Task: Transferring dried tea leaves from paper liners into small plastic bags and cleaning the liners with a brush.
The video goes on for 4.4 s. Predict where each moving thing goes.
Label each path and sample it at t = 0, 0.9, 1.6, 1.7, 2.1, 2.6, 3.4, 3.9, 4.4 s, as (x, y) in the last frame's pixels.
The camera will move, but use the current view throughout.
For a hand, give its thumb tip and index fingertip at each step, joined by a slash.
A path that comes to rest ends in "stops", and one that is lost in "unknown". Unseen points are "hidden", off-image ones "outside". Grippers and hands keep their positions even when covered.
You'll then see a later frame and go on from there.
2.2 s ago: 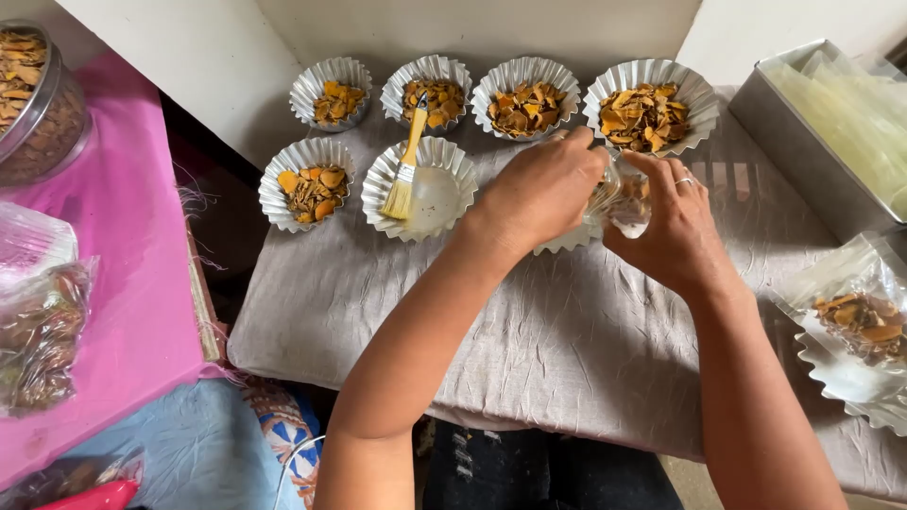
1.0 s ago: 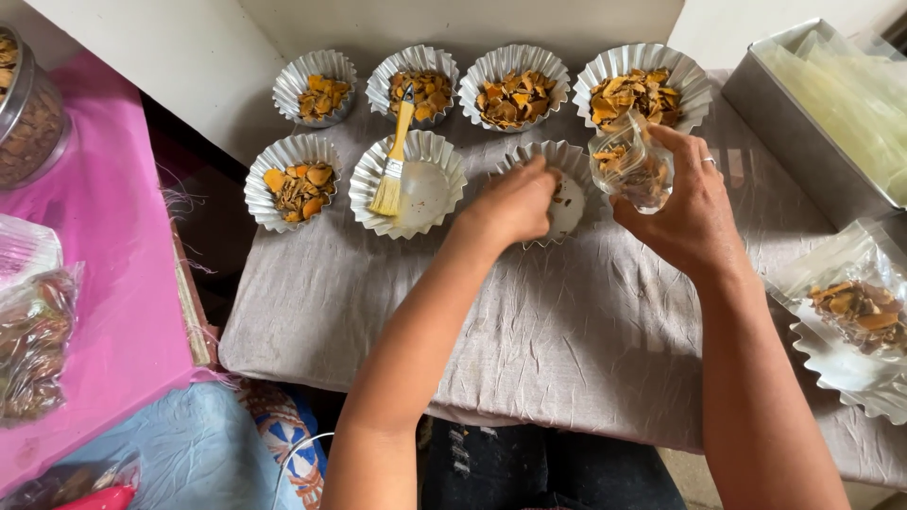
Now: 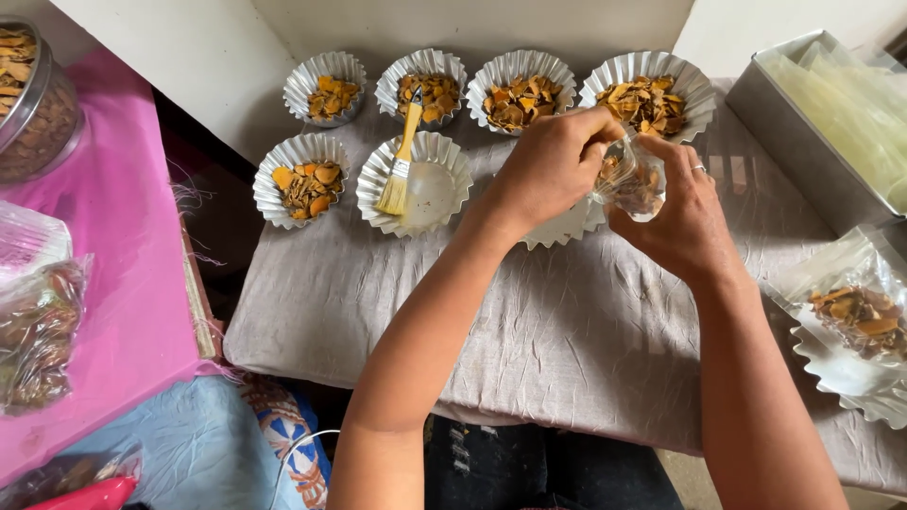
small clear plastic bag of dried slices: (631, 177) (633, 168) (629, 171) (630, 171) (630, 168) (630, 170) (630, 170) (638, 156) (644, 183)
left hand: (601, 141)/(619, 144) (531, 223)/(558, 207) (588, 139)/(593, 140) (607, 140)/(613, 144) (580, 134)/(584, 135) (549, 205)/(562, 206) (565, 151)/(582, 152) (634, 171)/(608, 152) (617, 200)/(637, 166)
right hand: (601, 216)/(641, 138) (620, 206)/(654, 136) (617, 209)/(644, 139) (616, 207)/(644, 138) (615, 206)/(647, 133) (619, 208)/(648, 134) (618, 209)/(645, 136) (611, 198)/(664, 126) (688, 157)/(671, 150)

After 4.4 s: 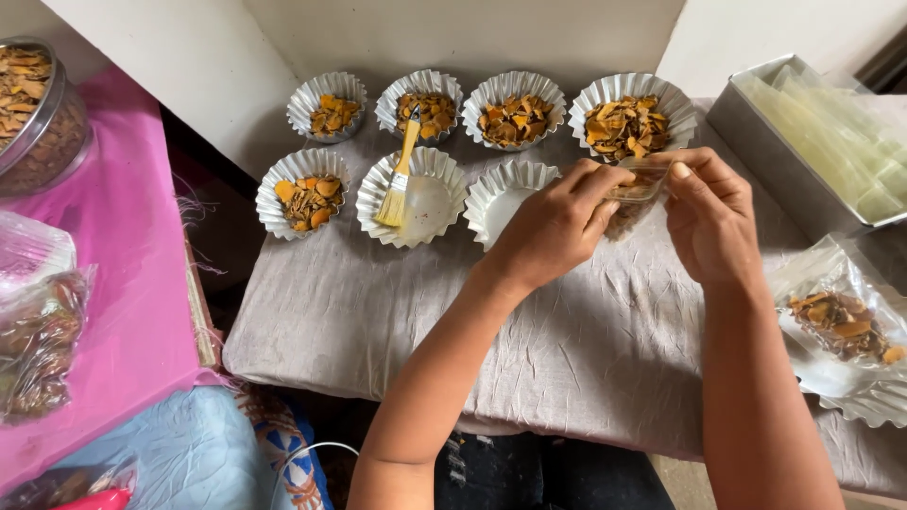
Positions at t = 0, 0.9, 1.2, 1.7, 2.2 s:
small clear plastic bag of dried slices: (633, 194) (631, 200) (624, 197) (602, 221) (603, 225)
left hand: (609, 211)/(627, 178) (630, 221)/(619, 160) (610, 208)/(611, 184) (616, 198)/(612, 188) (614, 192)/(604, 203)
right hand: (674, 170)/(658, 163) (679, 174)/(666, 169) (676, 170)/(658, 162) (624, 179)/(620, 181) (625, 177)/(614, 191)

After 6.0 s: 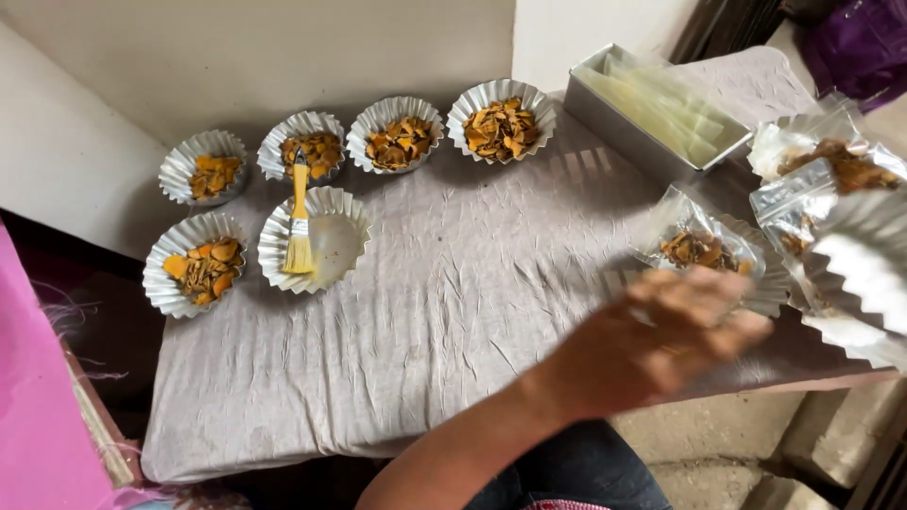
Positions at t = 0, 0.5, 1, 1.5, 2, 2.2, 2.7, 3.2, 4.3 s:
wide fluted metal liner: (317, 241) (317, 241) (318, 229) (432, 236) (459, 232) (466, 231) (484, 205) (500, 206) (520, 196)
fluted metal liner with dried slices: (196, 264) (196, 264) (196, 264) (196, 264) (205, 254) (281, 246) (381, 209) (387, 213) (445, 194)
yellow-handled brush: (299, 214) (299, 214) (299, 214) (299, 214) (299, 214) (299, 214) (299, 214) (475, 179) (353, 192)
left hand: (710, 339)/(762, 320) (461, 283)/(464, 256) (358, 273)/(349, 261) (523, 278)/(498, 243) (261, 278)/(255, 256) (329, 266)/(330, 243) (431, 243)/(422, 219) (485, 162)/(485, 188) (359, 175)/(371, 195)

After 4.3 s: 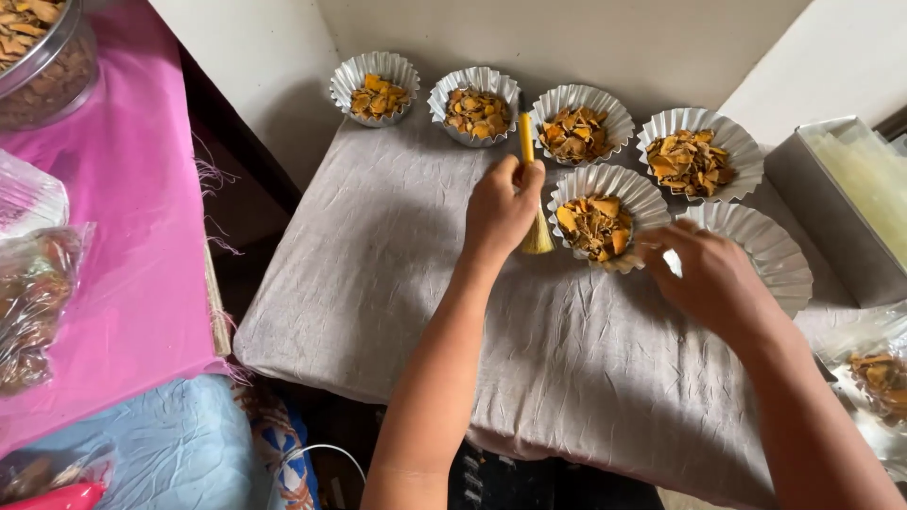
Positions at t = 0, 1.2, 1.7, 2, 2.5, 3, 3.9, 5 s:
yellow-handled brush: (531, 181) (624, 200) (584, 190) (579, 187) (598, 201) (571, 188) (588, 190) (630, 204)
round tan dried slice: hidden (639, 222) (743, 280) stops
left hand: (538, 166)/(535, 188) (614, 206)/(601, 198) (569, 189)/(560, 189) (563, 186)/(554, 181) (587, 199)/(584, 199) (554, 180)/(549, 179) (570, 185)/(564, 185) (594, 203)/(590, 197)
right hand: (647, 252)/(635, 240) (637, 216)/(634, 212) (718, 224)/(724, 213) (601, 227)/(606, 221) (672, 196)/(668, 197) (607, 233)/(598, 211) (698, 247)/(713, 247) (655, 226)/(655, 226)

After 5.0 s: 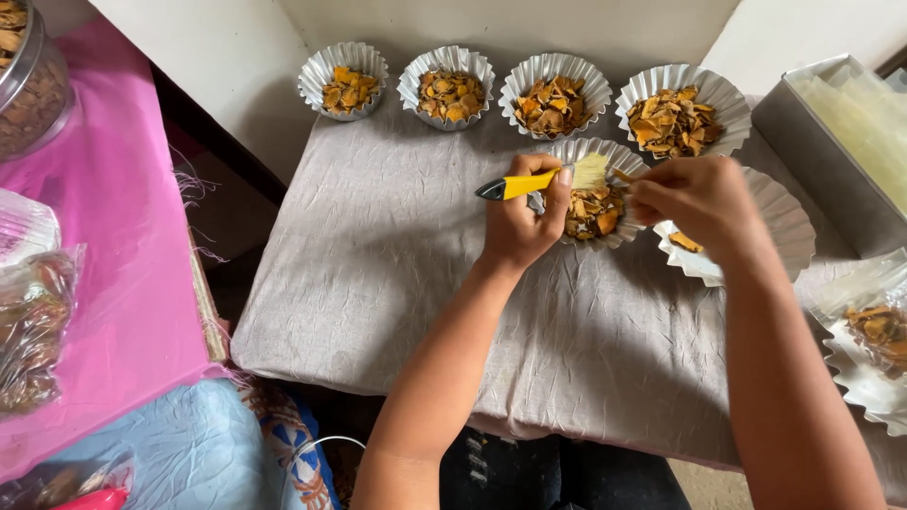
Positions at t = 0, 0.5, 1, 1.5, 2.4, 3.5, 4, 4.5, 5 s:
yellow-handled brush: (543, 181) (530, 172) (545, 183) (523, 171) (515, 164) (519, 167) (514, 167) (527, 170) (518, 165)
bright orange dried slice: (607, 222) (606, 223) (618, 189) (691, 259) stops
left hand: (564, 177)/(561, 171) (551, 169)/(546, 166) (567, 182)/(566, 171) (544, 166)/(540, 162) (532, 162)/(532, 162) (540, 162)/(537, 156) (531, 157)/(527, 153) (555, 164)/(549, 157) (539, 161)/(535, 158)
right hand: (637, 193)/(639, 193) (598, 234)/(623, 234) (620, 177)/(615, 173) (649, 187)/(653, 173) (683, 176)/(683, 163) (657, 192)/(658, 187) (581, 187)/(573, 175) (614, 166)/(613, 166) (647, 190)/(652, 170)

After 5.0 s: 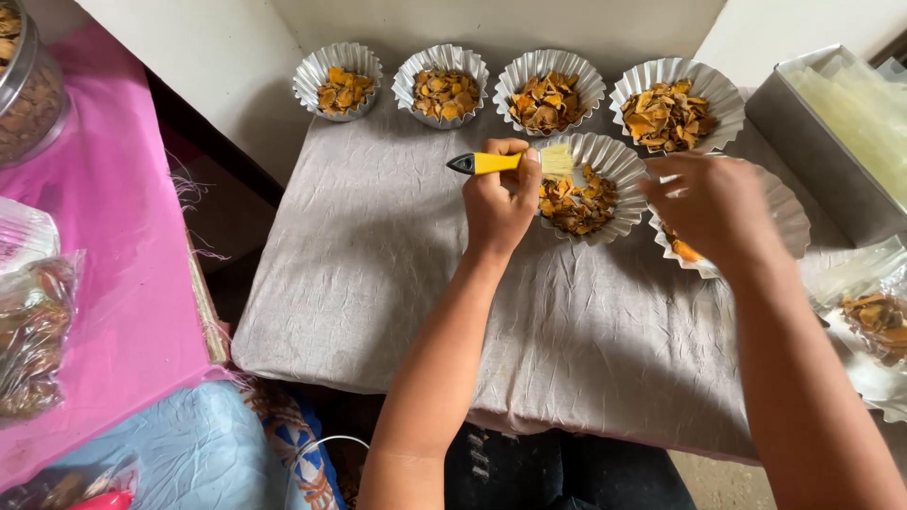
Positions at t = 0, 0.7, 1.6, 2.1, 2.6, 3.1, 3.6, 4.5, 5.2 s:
yellow-handled brush: (510, 162) (525, 168) (502, 159) (510, 165) (498, 158) (494, 156) (543, 177) (526, 170) (545, 170)
left hand: (531, 157)/(527, 154) (550, 166)/(546, 163) (522, 153)/(520, 151) (531, 159)/(529, 154) (521, 151)/(519, 150) (514, 148)/(511, 145) (568, 174)/(565, 165) (545, 168)/(542, 156) (562, 168)/(559, 167)
right hand: (638, 184)/(643, 164) (606, 176)/(603, 174) (574, 195)/(579, 186) (604, 181)/(606, 175) (695, 194)/(692, 189) (553, 210)/(562, 202) (589, 176)/(588, 171) (631, 183)/(625, 182) (615, 157)/(615, 156)

